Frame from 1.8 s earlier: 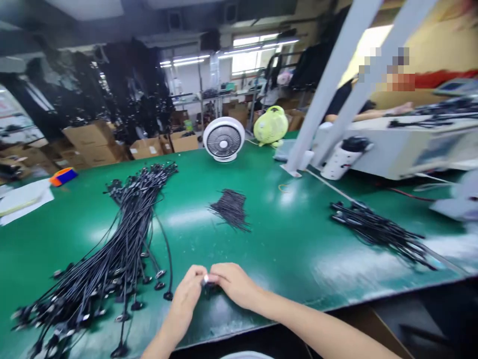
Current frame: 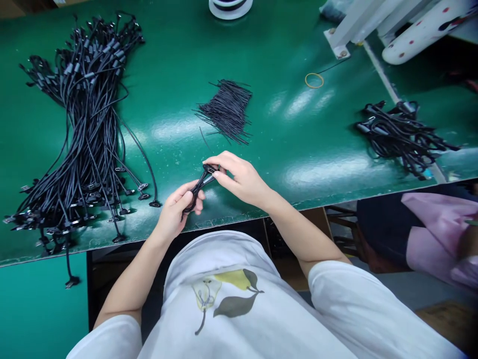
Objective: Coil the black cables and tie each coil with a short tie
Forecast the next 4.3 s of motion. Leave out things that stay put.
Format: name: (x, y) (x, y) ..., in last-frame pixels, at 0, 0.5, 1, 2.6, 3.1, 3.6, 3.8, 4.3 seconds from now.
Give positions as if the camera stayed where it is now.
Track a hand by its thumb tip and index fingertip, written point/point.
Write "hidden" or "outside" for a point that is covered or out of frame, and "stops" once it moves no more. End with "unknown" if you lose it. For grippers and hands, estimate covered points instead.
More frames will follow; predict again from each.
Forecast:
black cable: (199, 185) (209, 191) (222, 184) (326, 142) (330, 145) (335, 149) (338, 151) (338, 151)
black cable: hidden hidden hidden hidden (44, 175) outside (93, 171) (100, 119)
left hand: (196, 191)/(203, 182) (202, 201)/(207, 186) (201, 193)/(201, 202) (165, 185)/(156, 172) (30, 174)/(36, 179) outside (56, 207)/(81, 196) (24, 209)/(46, 216)
right hand: (215, 173)/(203, 167) (215, 186)/(206, 184) (224, 190)/(215, 173) (319, 136)/(320, 150) unknown

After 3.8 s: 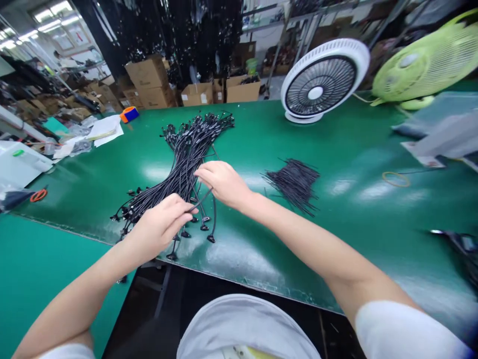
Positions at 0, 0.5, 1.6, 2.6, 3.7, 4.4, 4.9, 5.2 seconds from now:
black cable: (205, 196) (224, 169) (234, 209) (263, 227) (256, 244) (269, 269) (282, 270) (278, 263)
left hand: (189, 212)/(196, 210) (149, 204)/(152, 213) (200, 207)/(209, 199) (251, 232)/(252, 249) (264, 257)/(260, 251) (272, 269)/(275, 285) (284, 274)/(289, 281) (285, 265)/(282, 273)
right hand: (203, 177)/(197, 173) (313, 189)/(319, 177) (315, 250)/(304, 240) (272, 228)/(270, 229) (264, 229)/(252, 230) (264, 221)/(259, 232) (284, 226)/(275, 240) (278, 220)/(265, 233)

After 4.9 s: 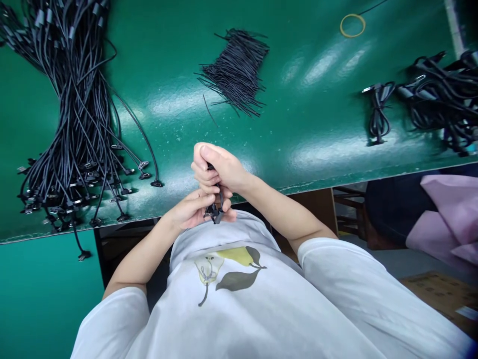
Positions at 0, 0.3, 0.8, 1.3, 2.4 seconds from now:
black cable: (214, 194) (213, 187) (178, 166) (176, 168) (176, 163)
left hand: (218, 196)/(228, 197) (220, 186)/(221, 193) (180, 162)/(184, 166) (174, 162)/(178, 165) (187, 162)/(188, 166)
right hand: (201, 147)/(204, 166) (201, 140)/(196, 160) (195, 185)/(185, 176) (192, 168)/(185, 169) (187, 175)/(191, 178)

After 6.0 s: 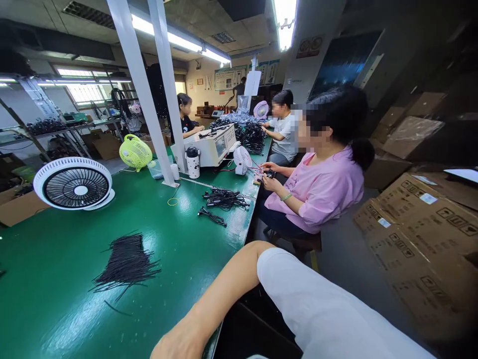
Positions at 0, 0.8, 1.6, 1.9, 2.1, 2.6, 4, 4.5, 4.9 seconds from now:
short black tie: hidden hidden (138, 252) (137, 259) (137, 287) outside hidden hidden hidden

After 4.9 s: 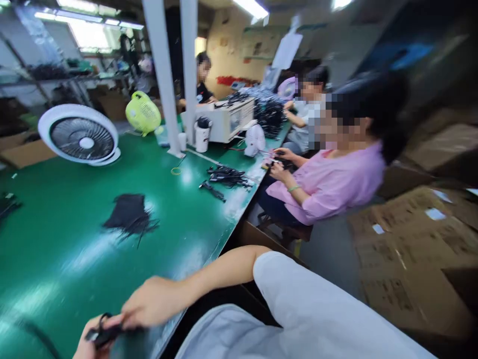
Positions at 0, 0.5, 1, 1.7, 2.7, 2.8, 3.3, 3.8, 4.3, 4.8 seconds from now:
black cable: (108, 331) (125, 304) (126, 297) (125, 320) (212, 190) stops
black cable: hidden hidden hidden hidden hidden hidden hidden outside outside (99, 358)
right hand: (119, 325)/(129, 326) (120, 307)/(130, 313) (126, 305)/(123, 298) (132, 319)/(127, 307) (203, 201)/(199, 193) (197, 205)/(193, 198) outside (72, 329)/(62, 336) outside (149, 346)/(152, 337)

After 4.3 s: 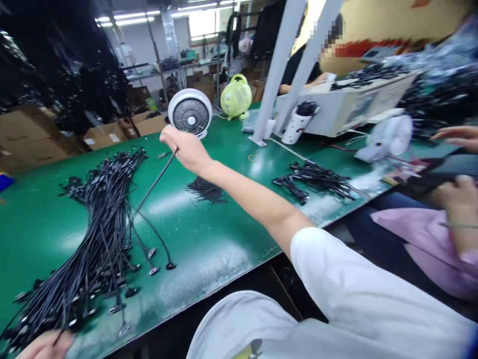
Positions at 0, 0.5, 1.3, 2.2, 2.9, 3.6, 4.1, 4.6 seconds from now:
black cable: (138, 207) (192, 262) (170, 230) (173, 231) (199, 240) (210, 251) (213, 248) (215, 276)
right hand: (157, 139)/(159, 143) (221, 276)/(221, 273) (239, 216)/(232, 212) (230, 236)/(225, 238) (202, 220)/(205, 236) (191, 243)/(187, 240) (194, 232)/(196, 232) (199, 228)/(199, 253)

